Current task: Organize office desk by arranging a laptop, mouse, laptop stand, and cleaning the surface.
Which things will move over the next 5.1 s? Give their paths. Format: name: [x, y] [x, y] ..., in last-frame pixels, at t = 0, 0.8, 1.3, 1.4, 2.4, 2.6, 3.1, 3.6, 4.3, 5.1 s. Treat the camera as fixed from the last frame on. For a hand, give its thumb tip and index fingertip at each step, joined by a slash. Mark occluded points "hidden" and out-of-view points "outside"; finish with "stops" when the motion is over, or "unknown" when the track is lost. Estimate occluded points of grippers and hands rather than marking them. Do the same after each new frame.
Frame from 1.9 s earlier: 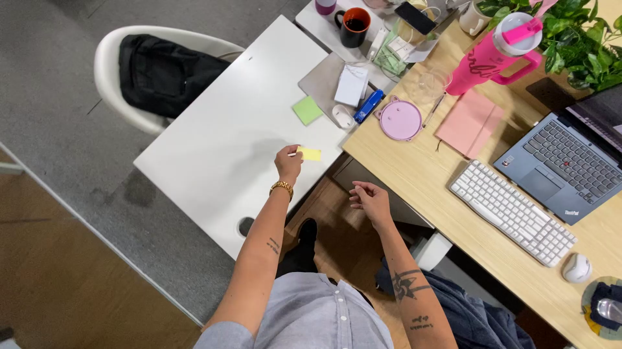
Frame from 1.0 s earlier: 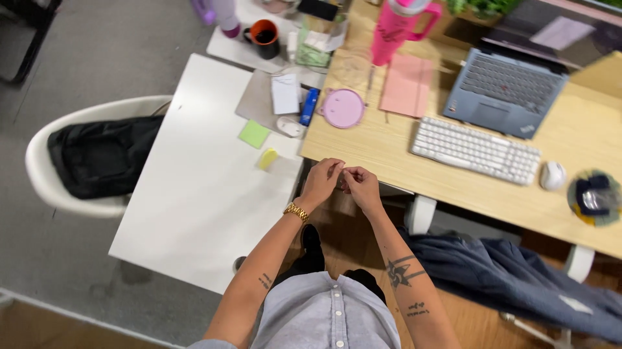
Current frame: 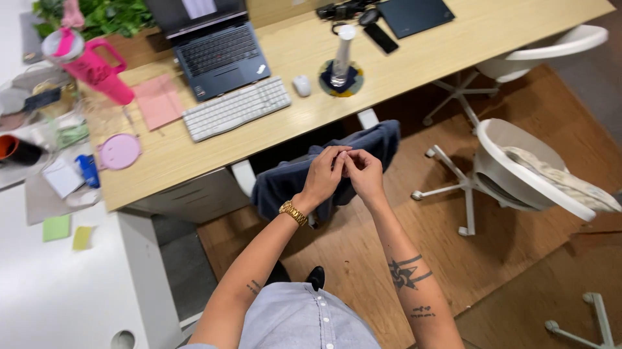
closed dark blue laptop: [416, 14] [416, 14] [416, 14] [416, 14] [405, 23] [399, 29] [399, 42] [444, 37] [478, 41] [482, 34]
left hand: [344, 154]/[348, 149] [456, 89]/[457, 95] [432, 80]/[432, 84] [424, 80]/[423, 84] [377, 45]/[363, 49] [371, 45]/[363, 56] [370, 51]/[365, 63] [414, 31]/[410, 42] [448, 33]/[441, 38] [452, 32]/[445, 30]
right hand: [345, 153]/[343, 156] [438, 110]/[437, 105] [434, 87]/[430, 89] [428, 85]/[424, 87] [427, 31]/[429, 32] [421, 34]/[425, 34] [417, 44]/[421, 48] [464, 45]/[467, 52] [502, 48]/[507, 54] [497, 38]/[511, 32]

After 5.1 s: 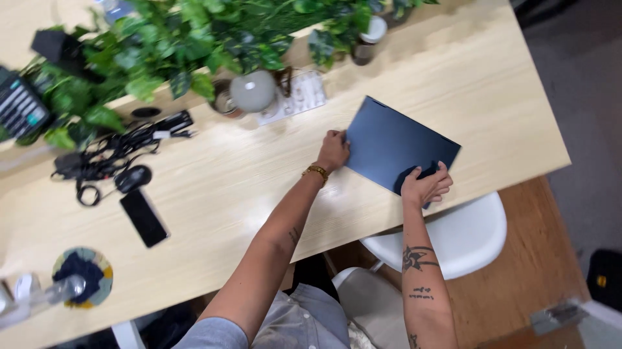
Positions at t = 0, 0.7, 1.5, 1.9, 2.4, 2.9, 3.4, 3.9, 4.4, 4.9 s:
black wired mouse: [133, 178] [133, 178] [133, 178] [133, 178] [133, 178] [131, 176] [113, 176] [271, 159] [357, 120] [374, 130]
black charger with wrapped cable: [89, 169] [89, 169] [102, 174] [77, 172] [81, 178] [134, 182] [184, 175] [315, 167] [384, 148] [393, 143]
left hand: [346, 140]/[343, 127] [160, 178]/[162, 174] [99, 228]/[98, 223] [102, 214]/[89, 207] [122, 200]/[112, 191] [114, 188]/[117, 192] [115, 167]/[129, 168] [261, 137]/[267, 139] [357, 113]/[356, 112] [362, 163]/[363, 153]
right hand: [417, 170]/[443, 165] [205, 164]/[203, 158] [121, 184]/[113, 160] [93, 185]/[89, 161] [84, 192]/[100, 171] [136, 197]/[154, 184] [182, 189]/[199, 180] [307, 175]/[314, 178] [374, 151]/[379, 161] [381, 146]/[383, 155]

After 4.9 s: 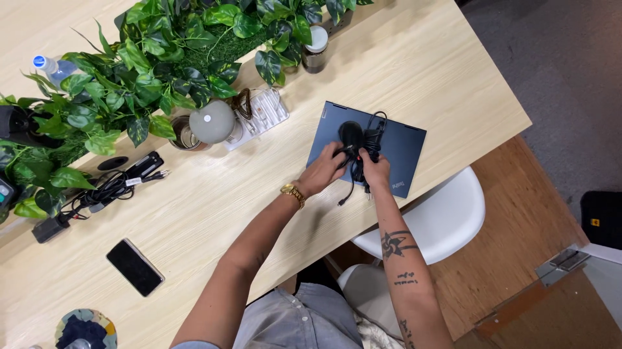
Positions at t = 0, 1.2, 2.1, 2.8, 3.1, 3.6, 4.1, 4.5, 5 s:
black wired mouse: [350, 136] [334, 138] [334, 138] [334, 138] [334, 138] [334, 138] [334, 138] [334, 138] hidden
black charger with wrapped cable: [371, 143] [364, 157] stops
black power adapter with looped cord: [92, 200] [92, 200] [96, 202] [106, 217] [89, 219] [79, 230] [202, 224] [268, 178] [341, 158]
left hand: [346, 169]/[344, 160] [257, 183]/[248, 177] [104, 223]/[97, 204] [123, 219]/[122, 206] [110, 221]/[107, 206] [86, 230]/[83, 213] [155, 245]/[156, 225] [262, 190]/[262, 173] [342, 152]/[333, 155]
right hand: [361, 149]/[365, 157] [267, 159]/[269, 157] [139, 201]/[130, 177] [139, 220]/[130, 212] [117, 231]/[110, 208] [110, 226]/[98, 210] [227, 205]/[225, 186] [268, 237]/[271, 209] [345, 216]/[353, 204]

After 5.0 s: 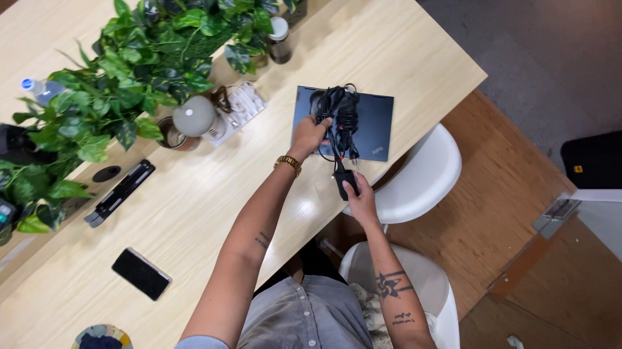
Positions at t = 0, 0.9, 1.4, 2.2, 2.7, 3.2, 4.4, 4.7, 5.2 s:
black power adapter with looped cord: [332, 124] [334, 120] [330, 117] [341, 112] stops
folded black laptop stand: [121, 193] [121, 193] [121, 193] [121, 193] [121, 193] [144, 182] [244, 196] [278, 188] [300, 132]
left hand: [332, 118]/[324, 125] [340, 136]/[321, 136] [337, 131]/[314, 130] [212, 178]/[210, 187] [144, 234]/[134, 231] [134, 234]/[130, 231] [248, 197]/[249, 198] [280, 184]/[272, 180] [299, 135]/[300, 136]
right hand: [345, 183]/[351, 171] [388, 137]/[375, 127] [378, 147]/[386, 120] [239, 165]/[233, 168] [164, 191]/[148, 179] [168, 186]/[155, 169] [255, 211]/[259, 188] [284, 194]/[288, 193] [307, 145]/[309, 136]

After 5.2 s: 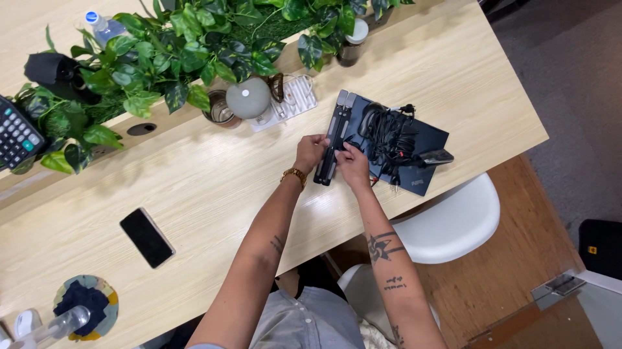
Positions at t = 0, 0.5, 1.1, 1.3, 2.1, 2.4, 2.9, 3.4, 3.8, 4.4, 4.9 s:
folded black laptop stand: [333, 138] [334, 121] [333, 119] [334, 119] [326, 137] stops
black smartphone: [147, 238] [147, 238] [147, 238] [147, 238] [147, 238] [150, 240] [143, 241] [121, 290] outside outside outside
left hand: [330, 140]/[329, 141] [326, 121]/[324, 119] [323, 123]/[320, 121] [323, 128]/[322, 125] [178, 242]/[182, 238] [133, 292]/[135, 291] [109, 316]/[108, 314] [123, 313]/[122, 306] outside outside outside
right hand: [336, 153]/[339, 143] [345, 179]/[347, 169] [342, 178]/[341, 171] [332, 177]/[330, 169] [210, 228]/[209, 219] [167, 256]/[181, 228] [166, 255]/[179, 227] [148, 304]/[167, 261] outside/[108, 323] outside outside

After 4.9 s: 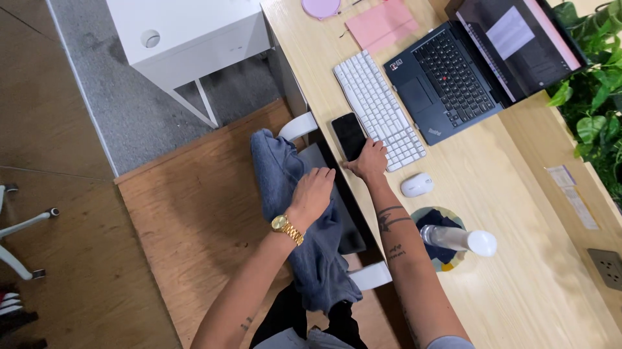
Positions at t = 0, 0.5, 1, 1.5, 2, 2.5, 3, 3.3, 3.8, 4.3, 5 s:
clear spray bottle with white top: [459, 239] [459, 239] [459, 239] [459, 239] [447, 259] [418, 321] outside [399, 346] outside [443, 341] outside
round patterned mat with navy cloth: [437, 238] [437, 238] [437, 238] [437, 238] [430, 256] [436, 325] outside outside outside outside outside
left hand: [326, 186]/[331, 173] [324, 182]/[331, 169] [352, 187]/[360, 176] [440, 268]/[448, 218] [460, 275]/[458, 248] [443, 330]/[446, 307] outside outside/[418, 343] outside outside/[471, 334] outside
right hand: [344, 167]/[370, 141] [339, 162]/[362, 140] [359, 171]/[369, 158] [409, 261]/[413, 263] [413, 273]/[430, 251] [412, 335]/[430, 329] outside outside outside outside outside

